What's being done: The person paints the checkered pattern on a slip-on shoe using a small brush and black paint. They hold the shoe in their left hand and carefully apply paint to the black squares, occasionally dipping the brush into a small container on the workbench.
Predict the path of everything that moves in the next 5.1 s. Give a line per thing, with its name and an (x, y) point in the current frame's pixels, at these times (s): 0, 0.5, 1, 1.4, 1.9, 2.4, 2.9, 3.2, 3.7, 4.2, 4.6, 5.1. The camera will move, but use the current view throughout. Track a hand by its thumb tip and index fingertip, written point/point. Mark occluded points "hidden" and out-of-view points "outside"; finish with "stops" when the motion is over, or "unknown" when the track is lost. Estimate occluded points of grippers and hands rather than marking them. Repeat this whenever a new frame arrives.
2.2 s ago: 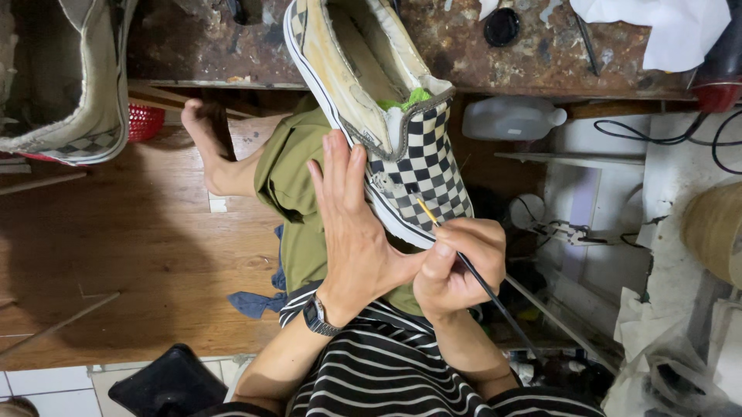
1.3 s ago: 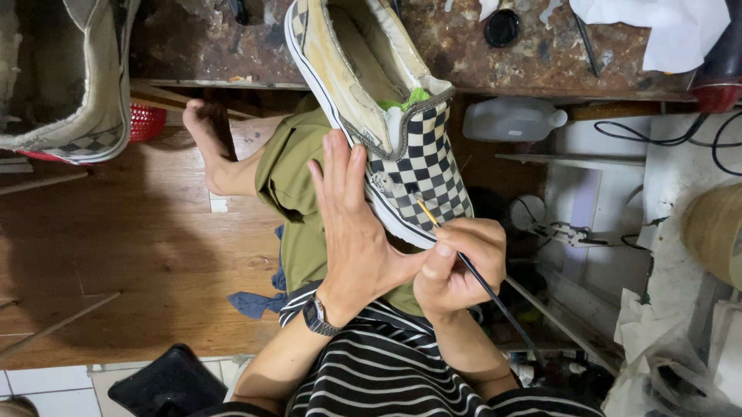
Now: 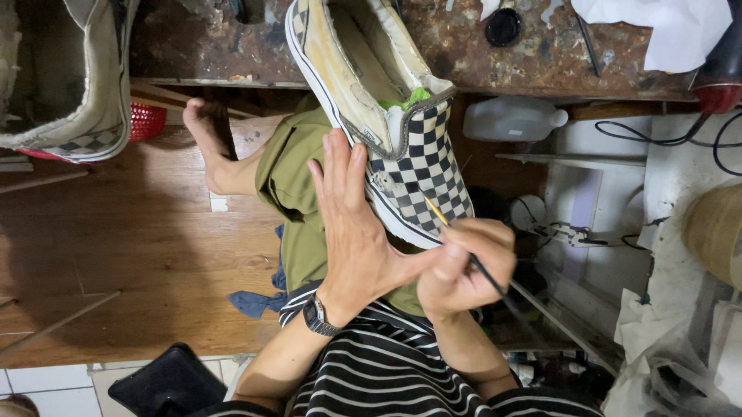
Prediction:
long dark paintbrush with gold ferrule: (479, 268) (492, 268) (478, 275) (474, 273) (474, 273) (472, 272) (474, 276) (517, 253) (544, 241) (533, 225) (536, 221) (535, 219)
left hand: (454, 247)/(356, 152) (332, 204)/(360, 131) (399, 151)/(423, 106) (299, 153)/(367, 61) (316, 159)/(370, 65) (318, 164)/(370, 65) (316, 164)/(368, 66) (303, 169)/(363, 66) (321, 170)/(340, 82) (314, 172)/(335, 93) stops
right hand: (458, 239)/(458, 235) (471, 246)/(469, 237) (452, 244)/(452, 235) (449, 240)/(447, 230) (449, 236)/(448, 228) (448, 238)/(446, 229) (449, 240)/(448, 234) (509, 248)/(509, 241) (463, 230)/(464, 206) (452, 193)/(449, 197) (455, 186)/(447, 198) (453, 186)/(448, 197)

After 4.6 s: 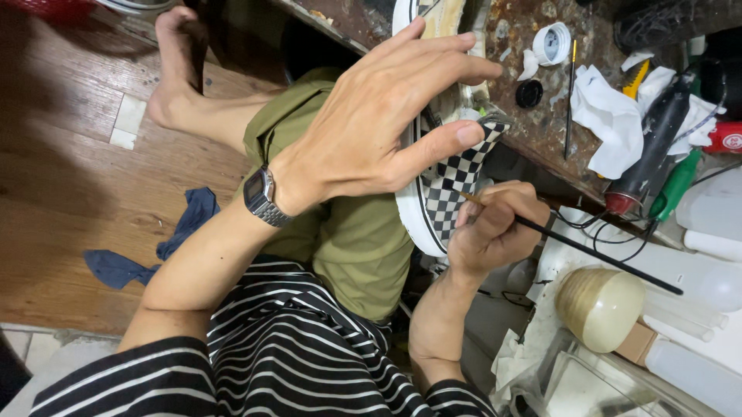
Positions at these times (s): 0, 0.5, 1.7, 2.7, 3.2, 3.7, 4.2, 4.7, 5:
checkered slip-on shoe: (450, 122) (450, 122) (450, 122) (450, 122) (450, 122) (447, 131) (430, 127) (422, 124) (407, 124)
long dark paintbrush with gold ferrule: (568, 241) (570, 239) (569, 244) (716, 286) (609, 283) (610, 265) (686, 254) (731, 222) outside
left hand: (478, 130)/(495, 75) (477, 130)/(493, 76) (475, 132)/(493, 74) (500, 122)/(508, 70) (582, 161)/(540, 102) (666, 225)/(601, 112) (652, 74)/outside (353, 113)/(432, 30) (282, 218)/(382, 79)
right hand: (508, 196)/(490, 204) (504, 196)/(489, 204) (506, 197)/(487, 205) (610, 255)/(568, 242) (476, 260)/(520, 227) (480, 236)/(537, 198) (529, 198)/(586, 168) (564, 158)/(616, 126) (593, 131)/(643, 93)

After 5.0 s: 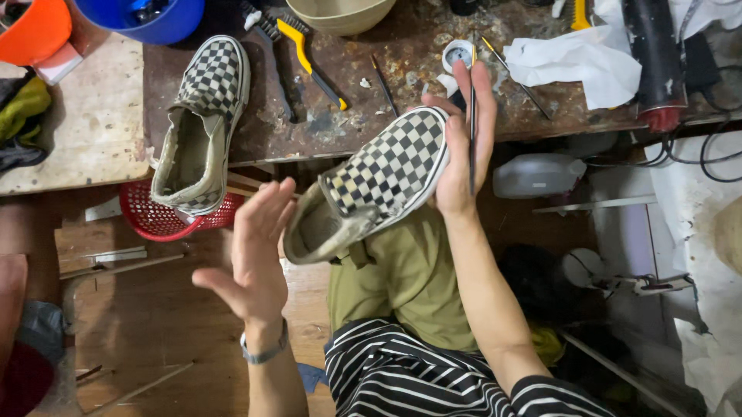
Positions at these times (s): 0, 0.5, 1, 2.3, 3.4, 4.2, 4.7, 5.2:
checkered slip-on shoe: (369, 185) (386, 210) (376, 223) (379, 232) (379, 235) (376, 236) stops
long dark paintbrush with gold ferrule: (473, 118) (416, 92) (403, 88) (422, 116) (346, 99) (372, 95) (375, 95) hidden
left hand: (200, 282)/(276, 189) (244, 213)/(324, 168) (276, 176)/(371, 141) (296, 212)/(355, 150) (297, 214)/(343, 142) (294, 217)/(342, 152) (299, 216)/(341, 153) (296, 222)/(337, 157)
right hand: (458, 119)/(479, 70) (399, 114)/(402, 42) (399, 97)/(401, 51) (461, 95)/(434, 82) (458, 71)/(458, 63) (387, 93)/(381, 75) (385, 96)/(380, 82) (479, 44)/(481, 15)

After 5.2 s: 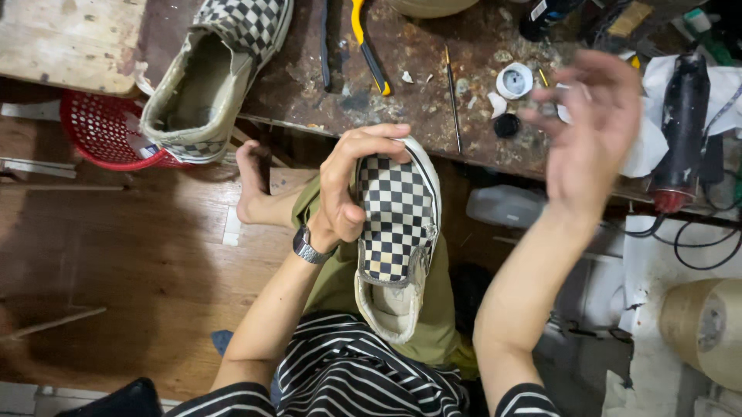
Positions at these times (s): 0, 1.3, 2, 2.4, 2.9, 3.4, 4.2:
checkered slip-on shoe: (395, 237) (403, 220) (398, 220) stops
long dark paintbrush with gold ferrule: hidden (605, 115) (491, 252) (485, 278) (479, 274) (476, 269) (474, 268)
left hand: (351, 218)/(397, 153) (355, 215)/(396, 150) (346, 224)/(383, 156) stops
right hand: (564, 82)/(583, 54) (560, 117)/(536, 125) (478, 264)/(471, 250) (451, 261)/(443, 256) (446, 258)/(440, 253) stops

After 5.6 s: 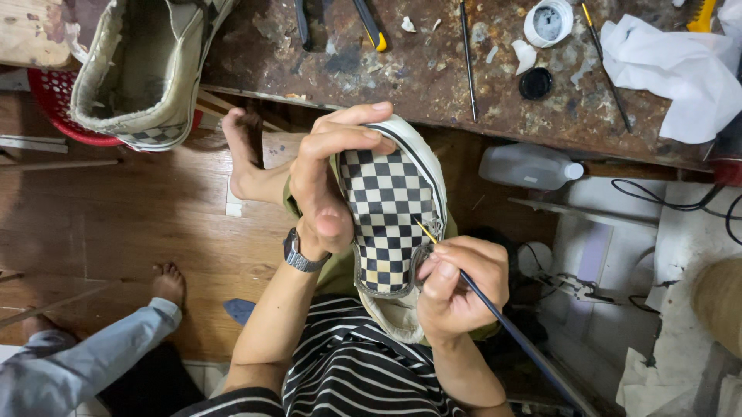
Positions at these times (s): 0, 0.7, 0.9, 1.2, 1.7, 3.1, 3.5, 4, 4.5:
checkered slip-on shoe: (392, 229) (393, 229) (400, 231) (403, 234) (409, 229) (423, 225) stops
long dark paintbrush with gold ferrule: (497, 313) (500, 312) (524, 314) (651, 132) (657, 89) (507, 314) (502, 314) stops
left hand: (319, 229)/(370, 145) (321, 228)/(368, 142) (324, 229)/(372, 143) (319, 241)/(372, 136) (325, 235)/(375, 137) (325, 264)/(364, 147) (330, 263)/(363, 149) (325, 260)/(361, 150) (332, 263)/(362, 151)
right hand: (455, 260)/(444, 249) (456, 258)/(448, 247) (490, 268)/(471, 263) (633, 112)/(616, 97) (601, 74)/(575, 80) (462, 264)/(458, 256) (453, 262)/(447, 253) stops

